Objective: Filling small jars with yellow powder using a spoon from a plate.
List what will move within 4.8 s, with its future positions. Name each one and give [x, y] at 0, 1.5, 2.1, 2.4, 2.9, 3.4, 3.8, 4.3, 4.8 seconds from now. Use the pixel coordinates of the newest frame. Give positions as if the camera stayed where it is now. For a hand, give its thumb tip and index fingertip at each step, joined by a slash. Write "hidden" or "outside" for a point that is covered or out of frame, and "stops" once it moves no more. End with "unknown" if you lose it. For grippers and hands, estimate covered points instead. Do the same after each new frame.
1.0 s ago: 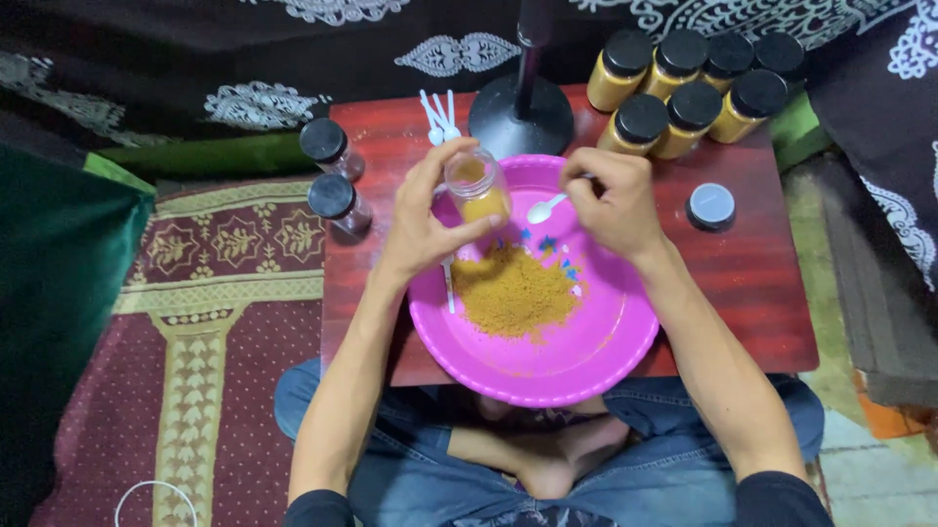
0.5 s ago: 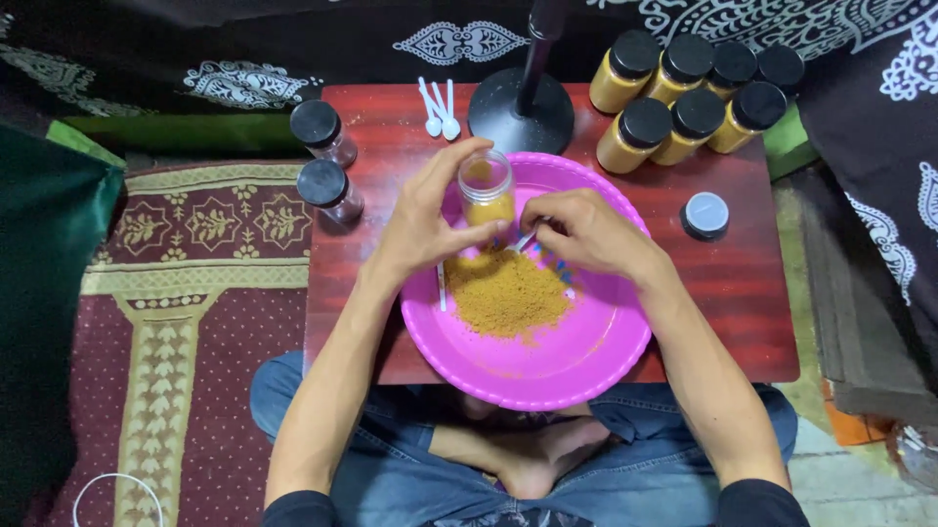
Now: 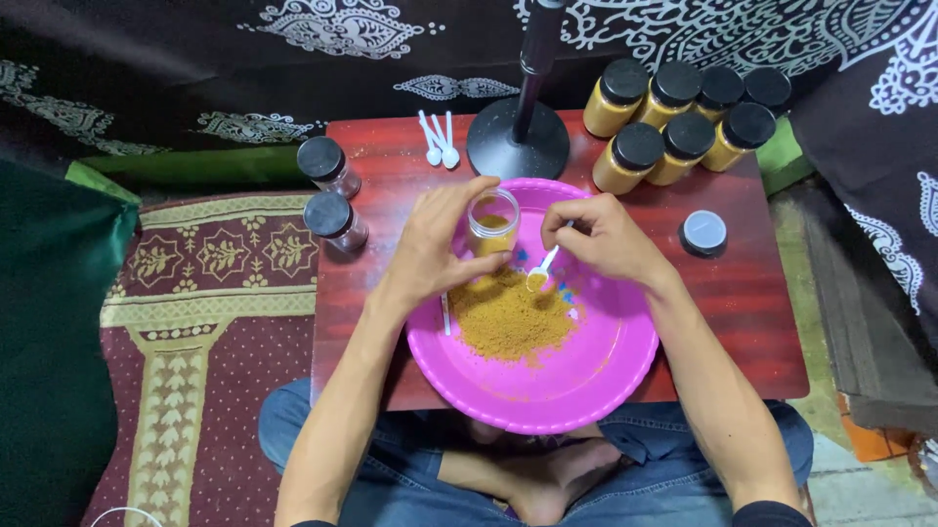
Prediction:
open clear jar with yellow powder: [492, 227] [495, 235] [485, 221] [480, 215] stops
small white plastic spoon: [547, 262] [521, 215] [546, 208] [539, 237] [514, 243] [518, 257] [515, 263] [518, 251] [527, 264]
left hand: [513, 258]/[500, 176] [513, 274]/[504, 193] [504, 254]/[488, 176] [502, 246]/[481, 169] [504, 251]/[483, 173] [504, 245]/[478, 168] [504, 243]/[476, 168] [510, 248]/[481, 170] [510, 246]/[484, 165]
right hand: [563, 238]/[549, 250] [551, 207]/[534, 209] [579, 194]/[556, 200] [564, 216]/[547, 225] [542, 241]/[523, 237] [542, 251]/[521, 253] [540, 252]/[518, 254] [545, 241]/[523, 240] [544, 259]/[525, 263]

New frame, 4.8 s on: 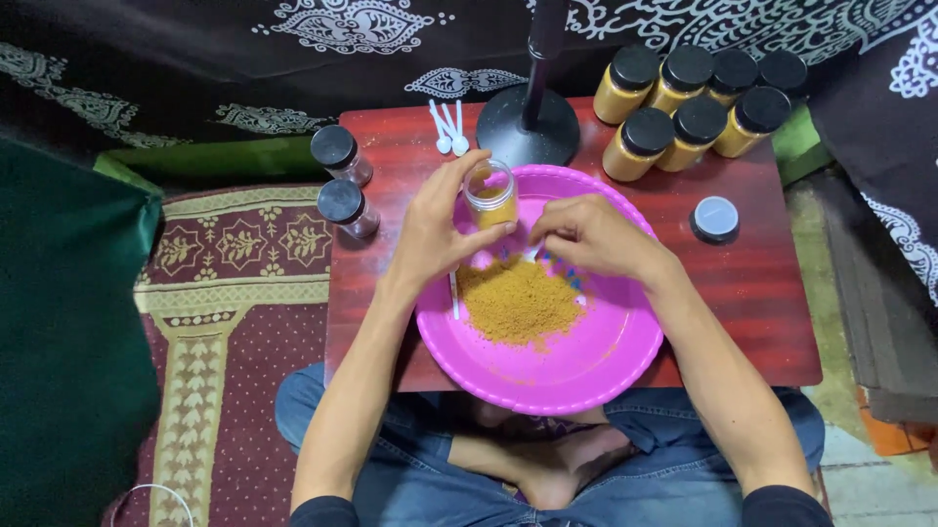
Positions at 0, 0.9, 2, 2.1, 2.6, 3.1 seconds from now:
open clear jar with yellow powder: [491, 198] [503, 230] [504, 217] [504, 216] [500, 214] [495, 214]
small white plastic spoon: [535, 249] [535, 198] [534, 196] [536, 195] [531, 193] [527, 196]
left hand: [518, 230]/[491, 150] [518, 263]/[510, 178] [521, 254]/[510, 171] [522, 253]/[511, 171] [518, 247]/[500, 162] [512, 243]/[487, 174]
right hand: [552, 244]/[533, 248] [565, 192]/[546, 186] [557, 195]/[539, 172] [558, 195]/[542, 163] [557, 194]/[541, 176] [558, 195]/[540, 182]

